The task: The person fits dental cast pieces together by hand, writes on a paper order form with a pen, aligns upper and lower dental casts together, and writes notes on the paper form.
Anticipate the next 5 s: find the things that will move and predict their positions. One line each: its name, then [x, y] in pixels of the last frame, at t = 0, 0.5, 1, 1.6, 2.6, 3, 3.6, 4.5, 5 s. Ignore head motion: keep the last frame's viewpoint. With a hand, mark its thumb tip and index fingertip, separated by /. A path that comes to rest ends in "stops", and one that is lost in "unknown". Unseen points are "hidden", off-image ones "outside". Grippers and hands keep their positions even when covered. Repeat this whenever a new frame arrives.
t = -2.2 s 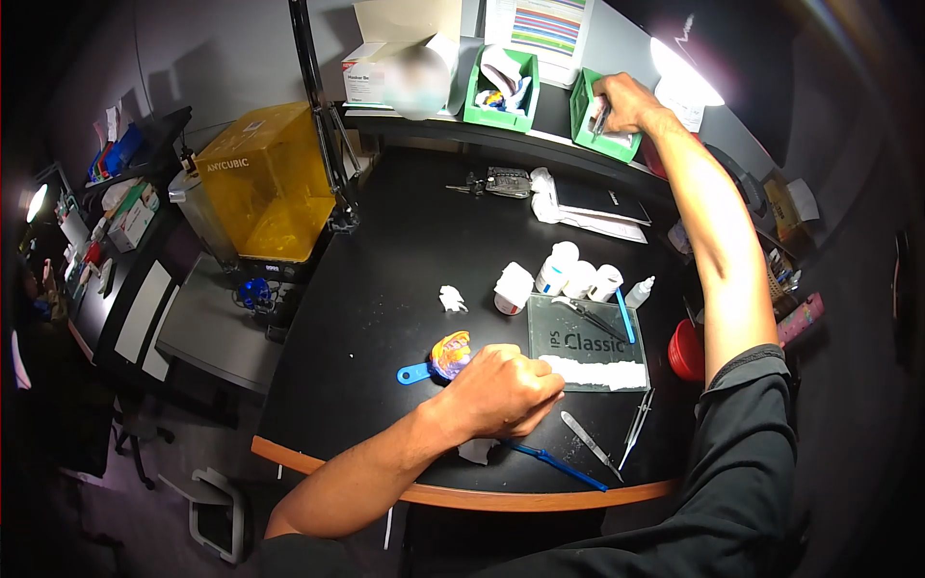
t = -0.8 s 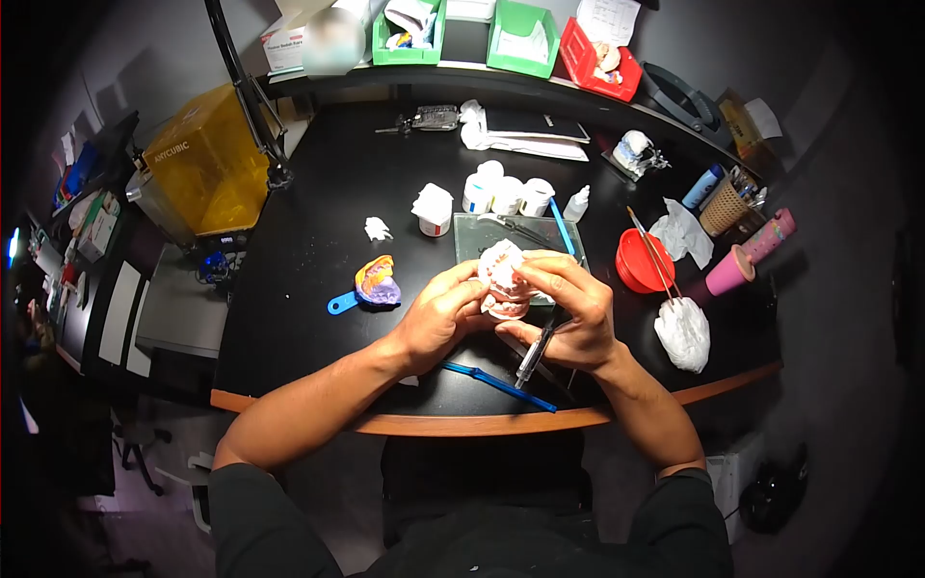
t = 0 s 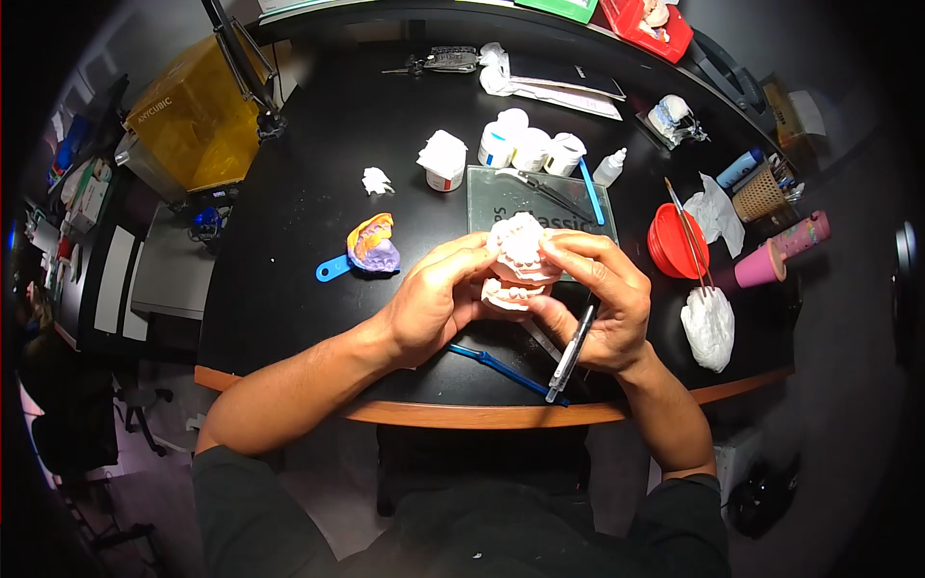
black and clear pen: [572, 351] [577, 347] [599, 316] [584, 324] [586, 350] [652, 309] [654, 301] [648, 308] [643, 309]
pale pink upper dental cast: [520, 247] [521, 249] [568, 214] [560, 226] [538, 252] [542, 266] [542, 281] stops
pale pink lower dental cast: [513, 293] [503, 297] [512, 262] [495, 257] [483, 266] [487, 275] [480, 286] stops
left hand: [488, 242]/[525, 240] [513, 310]/[528, 249] [508, 305]/[517, 213] [491, 296]/[497, 209] [524, 273]/[528, 238] [523, 291]/[535, 251] [525, 305]/[533, 258] [528, 312]/[533, 264] [526, 322]/[534, 263]
right hand: [527, 311]/[544, 249] [539, 297]/[547, 263] [576, 262]/[593, 234] [565, 272]/[588, 233] [545, 308]/[578, 245] [607, 246]/[575, 223] [582, 263]/[549, 233] [573, 271]/[546, 243] [571, 273]/[546, 243]

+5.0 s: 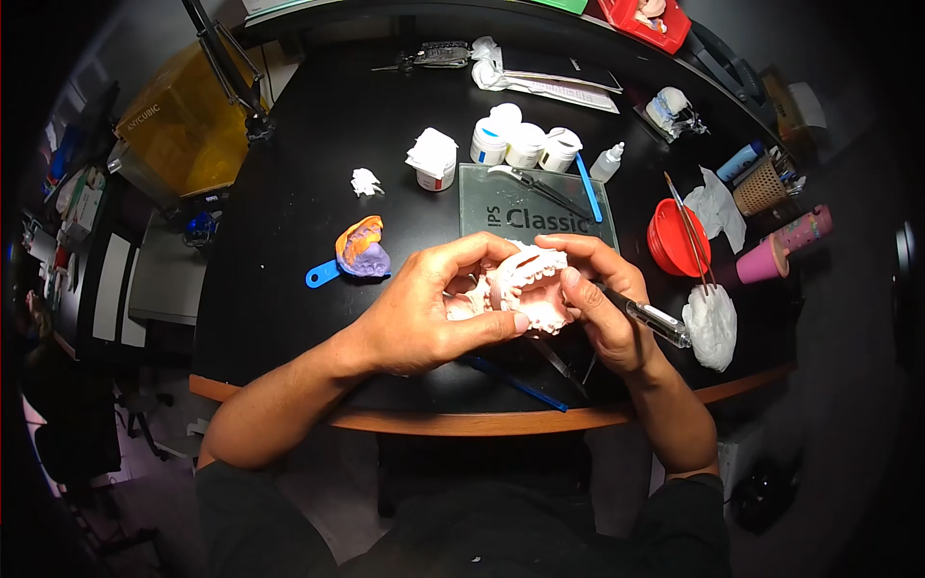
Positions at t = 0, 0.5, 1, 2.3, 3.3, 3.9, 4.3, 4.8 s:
black and clear pen: [643, 314] [639, 313] [646, 279] outside outside [707, 384] [659, 404] [664, 413]
pale pink upper dental cast: [530, 288] [528, 289] [548, 290] [504, 271] [484, 257] [416, 166] [329, 144] [315, 150]
pale pink lower dental cast: [468, 296] [471, 300] [488, 301] [456, 269] [447, 262] [355, 212] [313, 190] [303, 189]
white paper order form: hidden hidden hidden outside outside [624, 296] [584, 334] [604, 332]
left hand: [520, 329]/[527, 266] [530, 337]/[526, 274] [519, 355]/[530, 277] [507, 297]/[511, 268] [495, 288]/[495, 262] [399, 177]/[413, 162] [319, 136]/[327, 140] [310, 141]/[315, 150]
right hand: [567, 276]/[540, 245] [564, 276]/[537, 247] [567, 256]/[529, 248] outside outside [680, 316]/[694, 353] [640, 346]/[659, 376] [657, 351]/[669, 385]

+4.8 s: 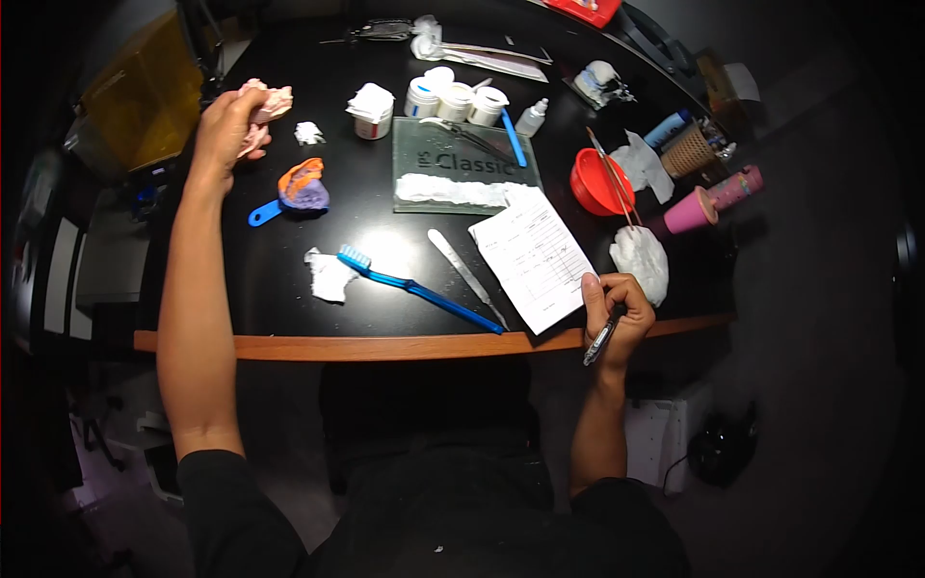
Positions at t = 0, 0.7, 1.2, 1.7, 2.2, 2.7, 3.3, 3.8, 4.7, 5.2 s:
black and clear pen: [603, 335] [647, 286] [637, 289] [638, 276] [632, 273] [632, 273] [653, 287] [635, 365] [640, 344] [644, 343]
pale pink upper dental cast: [267, 101] [273, 94] [275, 92] [278, 95] [279, 94] [279, 95] [279, 92] [279, 90] [273, 95] [267, 127]
pale pink lower dental cast: [253, 137] [257, 132] [258, 130] [264, 130] [265, 129] [265, 131] [263, 129] [262, 129] [257, 133] [246, 155]
white paper order form: [533, 262] [552, 271] [571, 277] [571, 277] [571, 277] [571, 277] [571, 277] [580, 277] [588, 299] [583, 291]
left hand: [265, 91]/[266, 103] [268, 85]/[271, 93] [271, 82]/[274, 90] [275, 85]/[276, 92] [276, 86]/[277, 95] [276, 86]/[276, 94] [273, 82]/[275, 90] [273, 82]/[274, 90] [268, 84]/[268, 94] [263, 111]/[260, 126]
right hand: [586, 275]/[603, 307] [654, 245]/[616, 242] [638, 250]/[607, 264] [598, 241]/[609, 269] [593, 243]/[606, 270] [594, 245]/[606, 271] [629, 240]/[628, 263] [607, 342]/[602, 307] [587, 317]/[596, 321] [601, 297]/[610, 308]

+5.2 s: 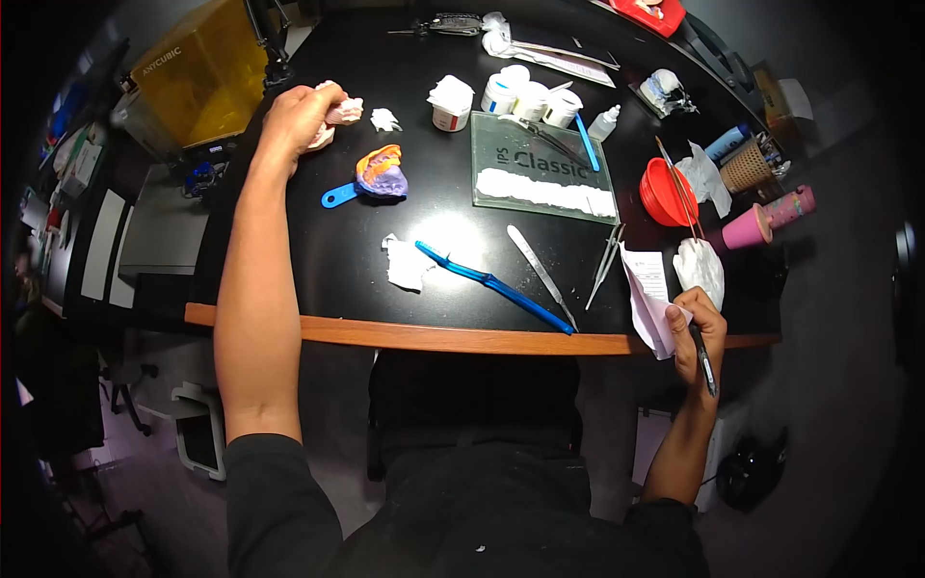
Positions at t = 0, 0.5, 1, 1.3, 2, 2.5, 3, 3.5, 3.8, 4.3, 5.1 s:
black and clear pen: [701, 355] [720, 355] [669, 391] [663, 394] [697, 371] [706, 329] [709, 323] [699, 351] [684, 385] [691, 273] [684, 284]
pale pink lower dental cast: [321, 136] [326, 145] [320, 147] [317, 148] [310, 152] stops
white paper order form: [649, 299] [667, 304] [641, 304] [636, 303] [641, 299] [645, 294] [646, 291] [638, 299] [639, 315] [633, 323] [633, 323]
left hand: [339, 94]/[333, 109] [341, 104]/[336, 122] [338, 103]/[326, 118] [341, 103]/[308, 107] [604, 376]/[639, 348] [606, 381]/[640, 348] [606, 380]/[641, 346] [605, 384]/[642, 345] [601, 383]/[650, 339] [595, 384]/[644, 344] unknown
right hand: [665, 306]/[672, 319] [684, 300]/[692, 313] [645, 356]/[657, 346] [647, 355]/[655, 346] [692, 319]/[695, 317] [703, 269]/[711, 262] [705, 261]/[713, 254] [690, 306]/[691, 293] [667, 374]/[670, 355] [668, 244]/[656, 264] [635, 270]/[656, 287]

